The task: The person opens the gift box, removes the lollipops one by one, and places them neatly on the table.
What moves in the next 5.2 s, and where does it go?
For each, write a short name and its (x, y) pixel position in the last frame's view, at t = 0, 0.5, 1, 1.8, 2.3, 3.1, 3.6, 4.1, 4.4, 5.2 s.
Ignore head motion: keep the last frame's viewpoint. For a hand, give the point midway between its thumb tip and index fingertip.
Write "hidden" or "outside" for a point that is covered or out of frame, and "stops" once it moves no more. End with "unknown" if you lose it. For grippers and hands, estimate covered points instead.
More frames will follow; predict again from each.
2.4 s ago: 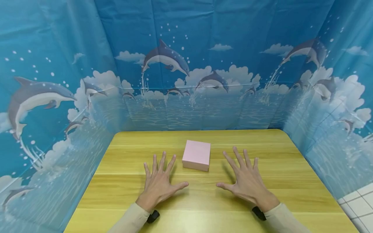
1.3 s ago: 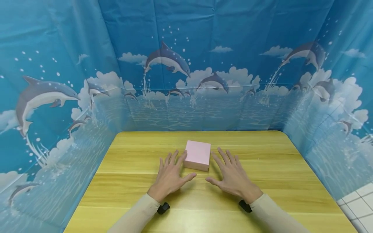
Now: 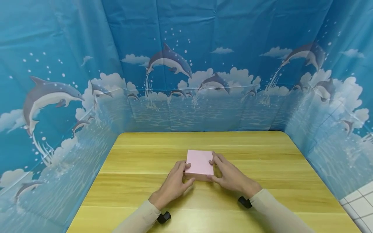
pink gift box lid: (200, 162) (203, 169) (203, 173) (203, 174) (202, 175) (203, 173) (206, 170) (205, 170) (205, 168) (203, 162)
pink gift box base: (200, 172) (203, 179) (203, 183) (203, 184) (202, 184) (203, 183) (207, 180) (206, 182) (206, 179) (206, 179)
right hand: (214, 167) (217, 172) (217, 174) (218, 174) (218, 174) (218, 173) (221, 170) (221, 169) (220, 168) (219, 162)

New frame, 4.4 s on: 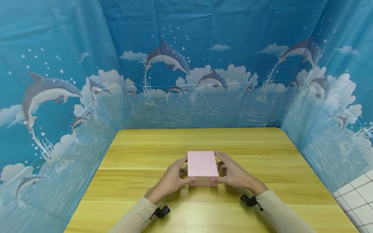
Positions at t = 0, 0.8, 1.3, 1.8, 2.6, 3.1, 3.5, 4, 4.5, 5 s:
pink gift box lid: (202, 164) (200, 158) (195, 154) (189, 150) (174, 151) (165, 153) (162, 158) (159, 162) (160, 164) (160, 166)
left hand: (198, 166) (195, 160) (190, 153) (184, 148) (169, 145) (161, 150) (157, 158) (154, 166) (155, 169) (163, 166)
right hand: (218, 164) (216, 158) (212, 154) (207, 149) (193, 151) (184, 157) (179, 165) (174, 172) (171, 176) (178, 169)

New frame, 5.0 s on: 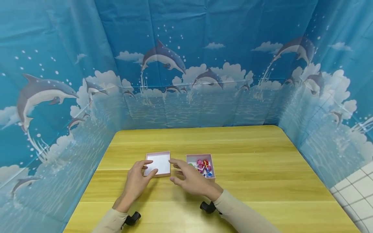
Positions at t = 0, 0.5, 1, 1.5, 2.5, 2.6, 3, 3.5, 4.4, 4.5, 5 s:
left hand: (161, 166) (178, 164) (192, 165) (200, 165) stops
right hand: (175, 168) (188, 162) (201, 158) (207, 158) (198, 165) (196, 166) (196, 166) (195, 168) (195, 172) stops

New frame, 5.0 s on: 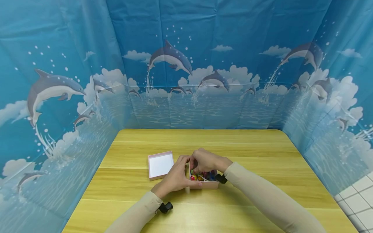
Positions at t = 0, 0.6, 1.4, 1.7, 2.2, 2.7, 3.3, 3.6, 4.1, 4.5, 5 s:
green lollipop: (194, 169) (194, 169) hidden hidden (195, 164) (204, 154) (221, 157) (223, 162) (222, 160) stops
right hand: (198, 172) (199, 164) (198, 173) (198, 171) (199, 164) (208, 156) (225, 158) (228, 162) (227, 160) stops

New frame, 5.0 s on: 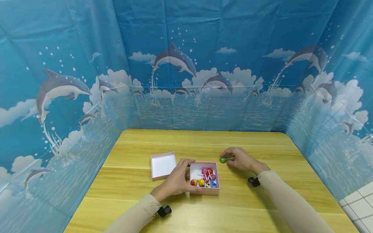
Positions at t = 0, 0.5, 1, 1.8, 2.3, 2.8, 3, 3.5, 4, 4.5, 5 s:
red and yellow lollipop: (194, 183) (194, 183) (194, 183) (194, 183) (194, 183) (194, 183) (194, 182) (195, 181) (195, 178) (196, 173) (201, 165)
right hand: (228, 160) (227, 157) (220, 157) (203, 175) (200, 182) (200, 183) (200, 183) (201, 182) (200, 179) (201, 175) (206, 167)

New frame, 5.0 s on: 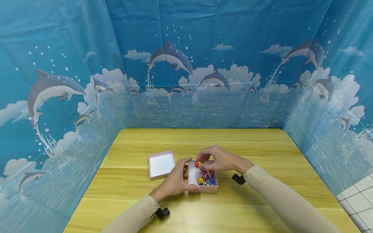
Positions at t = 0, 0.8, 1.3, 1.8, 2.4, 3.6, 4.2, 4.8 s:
red and yellow lollipop: (198, 164) (213, 158) (219, 157) (224, 158) (224, 161) (221, 162) stops
right hand: (204, 165) (218, 159) (224, 158) (230, 159) (230, 161) (227, 163) (228, 159) (220, 157)

